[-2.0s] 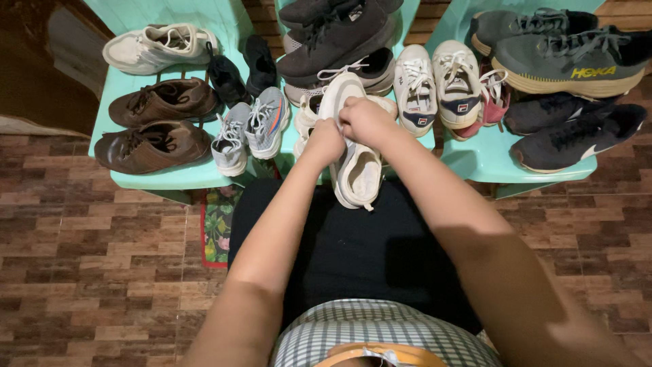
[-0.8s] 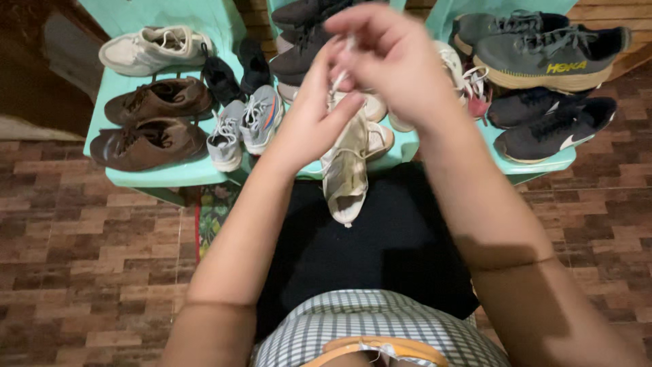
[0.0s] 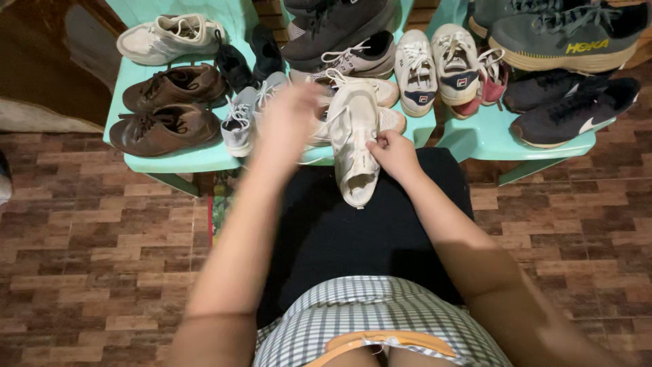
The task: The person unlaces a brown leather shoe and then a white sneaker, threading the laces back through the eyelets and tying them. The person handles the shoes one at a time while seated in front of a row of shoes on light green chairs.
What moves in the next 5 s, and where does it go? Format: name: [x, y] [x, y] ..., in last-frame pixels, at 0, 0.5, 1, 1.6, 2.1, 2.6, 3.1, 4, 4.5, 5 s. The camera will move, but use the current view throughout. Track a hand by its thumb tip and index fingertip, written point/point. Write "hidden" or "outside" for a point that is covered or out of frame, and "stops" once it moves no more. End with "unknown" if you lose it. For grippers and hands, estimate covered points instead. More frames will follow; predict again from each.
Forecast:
white sneaker with grey side panels: [356, 143] [354, 145] [355, 143] [356, 143] [356, 144] [352, 121] [353, 124] [355, 127] [353, 126] [360, 135]
white shoelace: [328, 120] [313, 140] [315, 138] [317, 136] [319, 133] [370, 102] [368, 108] [374, 107] [511, 88] [350, 120]
left hand: [303, 119]/[315, 99] [362, 128]/[361, 127] [367, 127]/[369, 127] [368, 131]/[371, 129] [373, 121]/[373, 121] [364, 103]/[365, 101] [364, 106]/[368, 103] [366, 107]/[372, 102] [360, 92]/[363, 82] [349, 140]/[335, 120]
right hand: [369, 144]/[379, 139] [370, 144]/[374, 135] [375, 144]/[375, 134] [374, 144]/[375, 135] [380, 139]/[377, 135] [374, 107]/[375, 99] [376, 108]/[375, 109] [378, 109]/[385, 108] outside/[641, 42] [362, 110]/[384, 78]

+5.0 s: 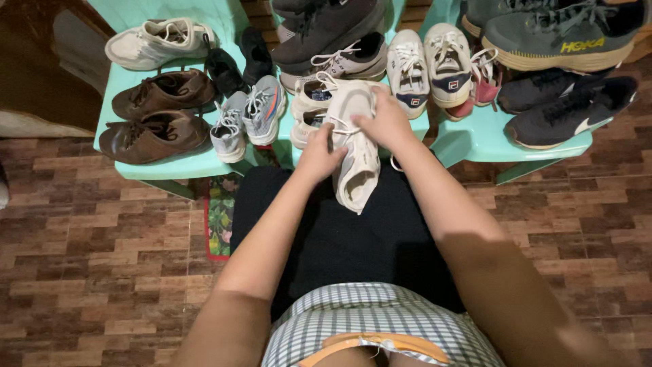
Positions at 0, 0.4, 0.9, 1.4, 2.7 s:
white sneaker with grey side panels: [354, 143] [352, 145] [350, 126] [357, 133] [357, 133]
white shoelace: [344, 127] [344, 127] [343, 108] [264, 109] [397, 89]
left hand: [344, 149]/[330, 129] [343, 150]/[334, 150] [341, 143]/[335, 146] [255, 113]/[264, 104] [397, 99]/[402, 99]
right hand: [356, 119]/[377, 87] [356, 97]/[370, 83] [356, 75]/[369, 67] [380, 58]/[380, 56] [406, 86]/[392, 78]

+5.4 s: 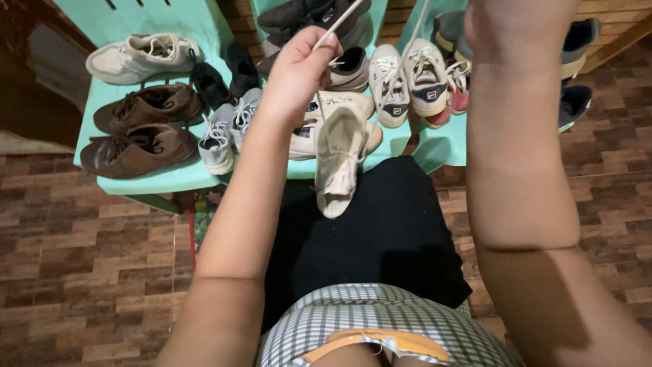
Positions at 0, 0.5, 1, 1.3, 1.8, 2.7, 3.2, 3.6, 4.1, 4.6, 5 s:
white sneaker with grey side panels: [339, 158] [324, 113] [325, 111] [324, 114] [320, 121] [331, 135] [330, 136] [328, 139] [329, 140] [327, 139] [336, 138]
white shoelace: [336, 31] [321, 82] [316, 96] [324, 95] [319, 108] [325, 125] [317, 126] [314, 129] [310, 130] [313, 131] [304, 123]
left hand: [335, 42]/[337, 52] outside [209, 111]/[187, 99] [321, 100]/[313, 99] [306, 120]/[307, 116] [318, 138]/[317, 135] [317, 138]/[315, 135] [314, 140]/[313, 137] [314, 139]/[317, 139] [308, 138]/[310, 141] [263, 100]/[261, 100]

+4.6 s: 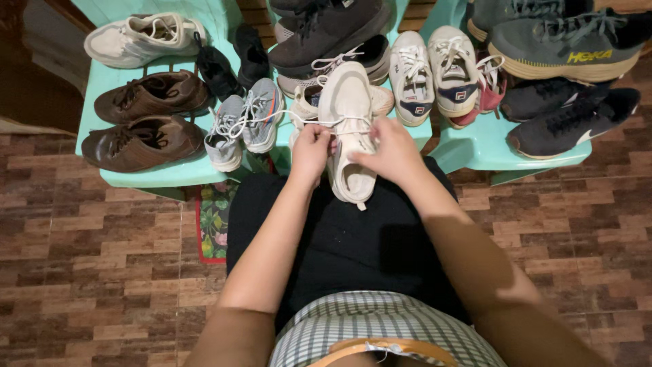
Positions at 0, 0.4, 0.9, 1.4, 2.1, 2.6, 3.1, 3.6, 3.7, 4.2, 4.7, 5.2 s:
white sneaker with grey side panels: [348, 133] [357, 130] [349, 130] [351, 129] [350, 130] [352, 136] [351, 140] [352, 136] [352, 136] [351, 139] [362, 135] [357, 101]
white shoelace: [334, 123] [327, 117] [307, 158] [337, 132] [224, 123] [356, 125] [370, 136] [379, 135] [380, 136] [381, 141] [404, 124] [390, 115]
left hand: [328, 131]/[331, 133] [283, 92]/[280, 91] [213, 114]/[215, 114] [338, 138]/[331, 134] [41, 115]/[43, 118] [352, 119]/[352, 116] [371, 141]/[367, 138] [377, 141]/[375, 140] [376, 141]/[375, 139] [376, 143]/[374, 140] [364, 168]/[356, 125] [347, 134]/[339, 96]
right hand: [355, 156]/[374, 137] [379, 158]/[388, 158] [382, 160]/[388, 154] [381, 157]/[388, 152] [381, 153]/[389, 152] [383, 147]/[382, 131] [380, 135]/[380, 139] [384, 133]/[382, 139] [385, 133]/[382, 138] [384, 140]/[381, 142] [448, 103]/[443, 104] unknown

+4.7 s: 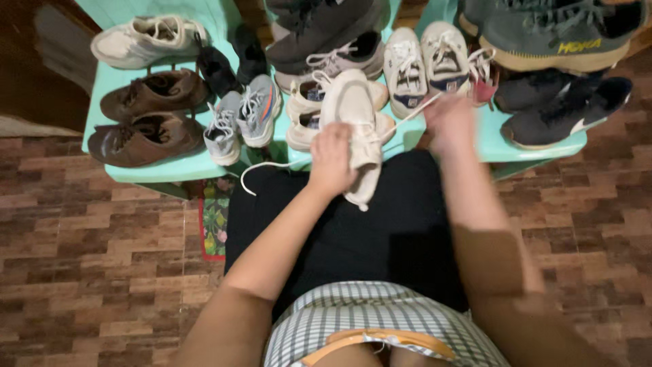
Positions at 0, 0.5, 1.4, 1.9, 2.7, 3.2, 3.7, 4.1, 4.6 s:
white sneaker with grey side panels: [354, 136] [347, 103] [344, 101] [344, 104] [343, 105] [363, 110] [365, 112] [362, 110] [357, 111]
white shoelace: [395, 124] [381, 116] [350, 98] [343, 102] [368, 79] [371, 90] [371, 95] [350, 106] [347, 110]
left hand: [356, 168]/[347, 126] [339, 135]/[330, 98] [344, 138]/[351, 117] [340, 144]/[352, 121] [338, 138]/[341, 113] [349, 111]/[341, 104] [347, 107]/[343, 110] [345, 113]/[346, 116] [345, 115]/[346, 108]

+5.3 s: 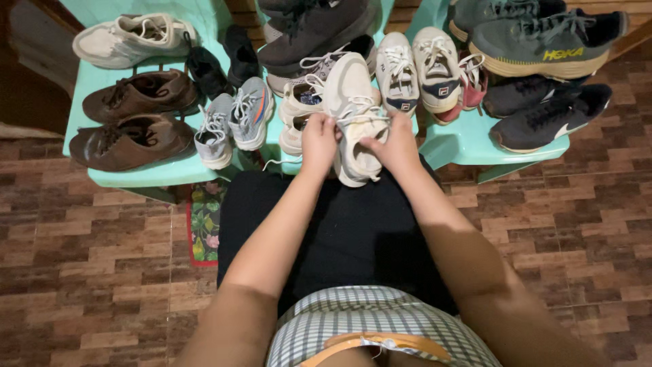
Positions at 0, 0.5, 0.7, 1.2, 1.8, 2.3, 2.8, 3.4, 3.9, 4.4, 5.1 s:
white sneaker with grey side panels: [354, 119] [352, 122] [352, 123] [352, 125] [364, 131] [360, 134] [349, 134] [343, 134] [346, 128] [347, 131] [347, 133]
white shoelace: [351, 112] [350, 116] [351, 117] [360, 112] [339, 125] [311, 149] [356, 136] [350, 129] [350, 129] [353, 124] [299, 121]
left hand: [331, 119]/[333, 126] [309, 127]/[314, 132] [306, 125]/[309, 130] [342, 128]/[339, 130] [283, 120]/[284, 116] [222, 133]/[225, 133] [354, 162]/[345, 158] [344, 173]/[330, 162] [336, 158]/[327, 136] [354, 159]/[330, 137] [212, 104]/[213, 98]
right hand: [364, 142]/[392, 112] [384, 146]/[390, 137] [385, 147]/[391, 135] [349, 133]/[363, 127] [376, 127]/[382, 130] [370, 143]/[379, 143] [361, 163]/[363, 157] [364, 166]/[371, 149] [378, 149]/[377, 137] [375, 149]/[370, 135] [381, 141]/[384, 131]

